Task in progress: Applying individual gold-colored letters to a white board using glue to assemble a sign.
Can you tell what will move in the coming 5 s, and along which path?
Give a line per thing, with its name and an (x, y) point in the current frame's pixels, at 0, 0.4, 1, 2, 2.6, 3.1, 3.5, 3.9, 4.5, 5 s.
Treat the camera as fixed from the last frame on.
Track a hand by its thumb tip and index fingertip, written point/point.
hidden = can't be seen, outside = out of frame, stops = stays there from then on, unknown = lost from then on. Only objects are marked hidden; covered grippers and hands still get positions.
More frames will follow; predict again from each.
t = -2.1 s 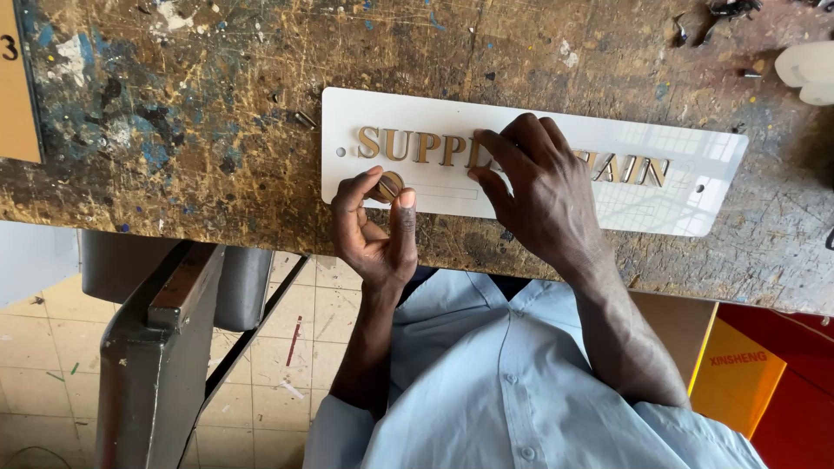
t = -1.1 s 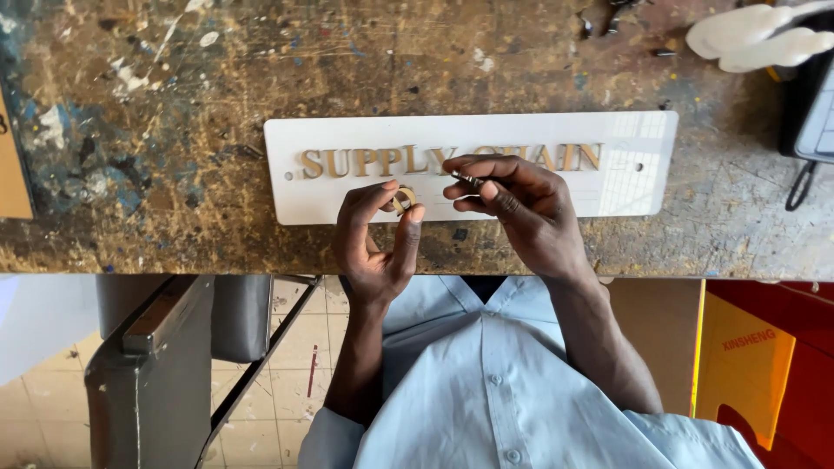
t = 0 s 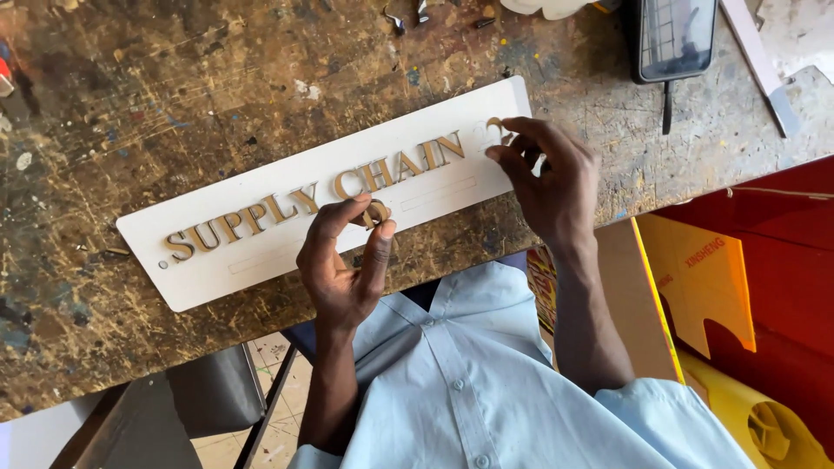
bunch of spare gold characters: (374, 214) (378, 214) (383, 211) (427, 205) (374, 214) (328, 230) (339, 217) (471, 109) outside outside
left hand: (386, 226)/(366, 200) (388, 225)/(371, 196) (394, 225)/(377, 196) (413, 221)/(417, 199) (355, 235)/(357, 226) (307, 252)/(309, 253) (317, 239)/(329, 240) (439, 32)/(451, 32) outside outside
right hand: (491, 142)/(505, 119) (487, 146)/(489, 113) (488, 146)/(507, 101) (440, 209)/(443, 191) (389, 222)/(381, 195) (336, 247)/(324, 211) (353, 229)/(337, 209) (472, 120)/(477, 93) outside outside

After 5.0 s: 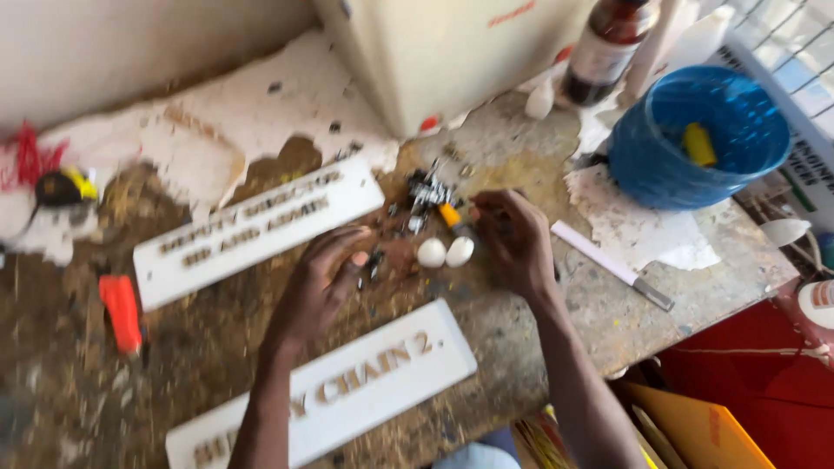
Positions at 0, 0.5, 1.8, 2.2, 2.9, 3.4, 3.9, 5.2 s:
white glue bottle with nozzle: (431, 253) (431, 253) (368, 370) (342, 419) (392, 413) (373, 424) (372, 428) (322, 442)
gold letter S: (205, 455) (205, 455) (205, 455) (205, 455) (205, 455) outside outside outside
white SUPPLY CHAIN sign board: (323, 397) (323, 397) (323, 397) (361, 392) (397, 380) (415, 368) stops
left hand: (363, 259)/(371, 236) (302, 411)/(312, 384) outside outside outside outside/(221, 463) outside outside
right hand: (474, 216)/(470, 198) (409, 330)/(434, 359) (340, 406)/(346, 373) (305, 457)/(315, 418) (370, 443)/(376, 405) (338, 458)/(346, 425) (337, 459)/(348, 419) outside/(285, 448)

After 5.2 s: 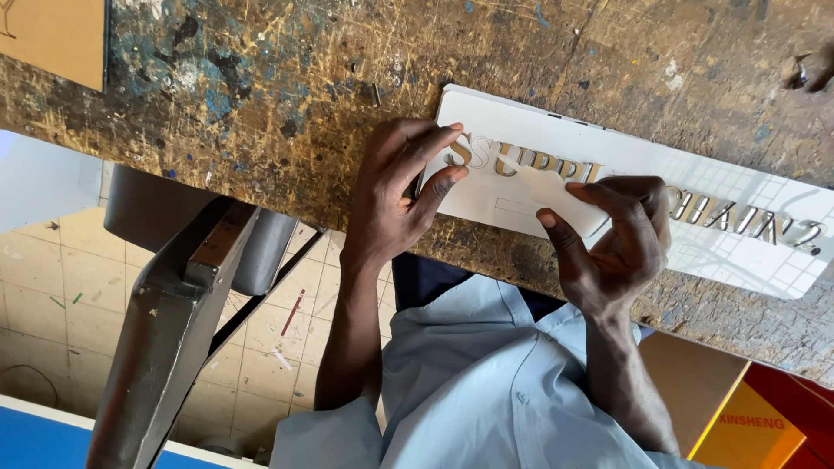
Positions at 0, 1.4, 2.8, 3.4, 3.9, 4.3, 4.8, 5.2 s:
white glue bottle with nozzle: (563, 199) (565, 215) (567, 202) (562, 202) (550, 200) (550, 201) (631, 155) (636, 70)
right hand: (543, 210)/(575, 191) (547, 225)/(579, 205) (549, 212)/(584, 193) (546, 210)/(578, 193) (531, 205)/(564, 190) (530, 207)/(563, 192) (608, 169)/(663, 134) (624, 92)/(666, 56)

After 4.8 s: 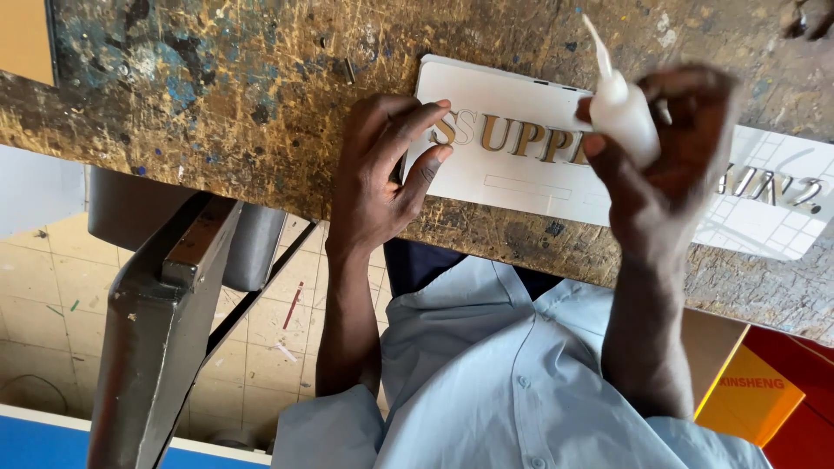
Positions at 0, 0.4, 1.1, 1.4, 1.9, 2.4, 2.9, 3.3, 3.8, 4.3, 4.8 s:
white glue bottle with nozzle: (623, 117) (625, 23) (625, 31) stops
gold letter S: (443, 129) (446, 129) (456, 131) (456, 131) (461, 122) stops
left hand: (445, 145)/(445, 108) (449, 148)/(449, 107) (462, 151)/(455, 109) (459, 145)/(453, 107) (444, 146)/(445, 114) (444, 140)/(447, 128) (446, 133)/(448, 122) stops
right hand: (598, 134)/(656, 92) (612, 50)/(657, 4) (492, 127)/(490, 116) (466, 116)/(474, 114) (475, 102)/(475, 103) stops

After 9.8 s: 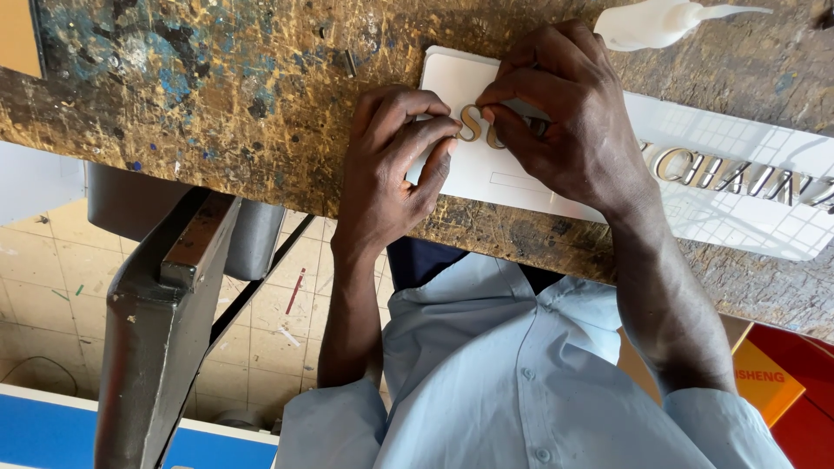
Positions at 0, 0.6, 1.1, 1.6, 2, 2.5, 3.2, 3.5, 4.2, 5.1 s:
white glue bottle with nozzle: (645, 25) (645, 25) (645, 25) (645, 25) (645, 25) (645, 25) (647, 44) (673, 108) (614, 144) (609, 144)
gold letter U: (495, 137) (495, 137) (495, 137) (495, 137) (495, 137) (535, 173) (449, 129) (448, 123) (453, 123) (454, 122)
left hand: (452, 131)/(455, 127) (451, 133)/(453, 127) (452, 134)/(454, 128) (451, 139)/(452, 128) (446, 142)/(448, 123) (525, 190)/(537, 151) (464, 160)/(451, 119) (460, 153)/(444, 109) (465, 146)/(447, 106) (466, 145)/(449, 106)
right hand: (481, 107)/(483, 102) (481, 106)/(484, 101) (480, 106)/(483, 101) (488, 103)/(483, 97) (490, 150)/(518, 110) (537, 206)/(554, 164) (642, 73)/outside (640, 134)/(692, 86) (588, 164)/(622, 130) (581, 161)/(617, 131)

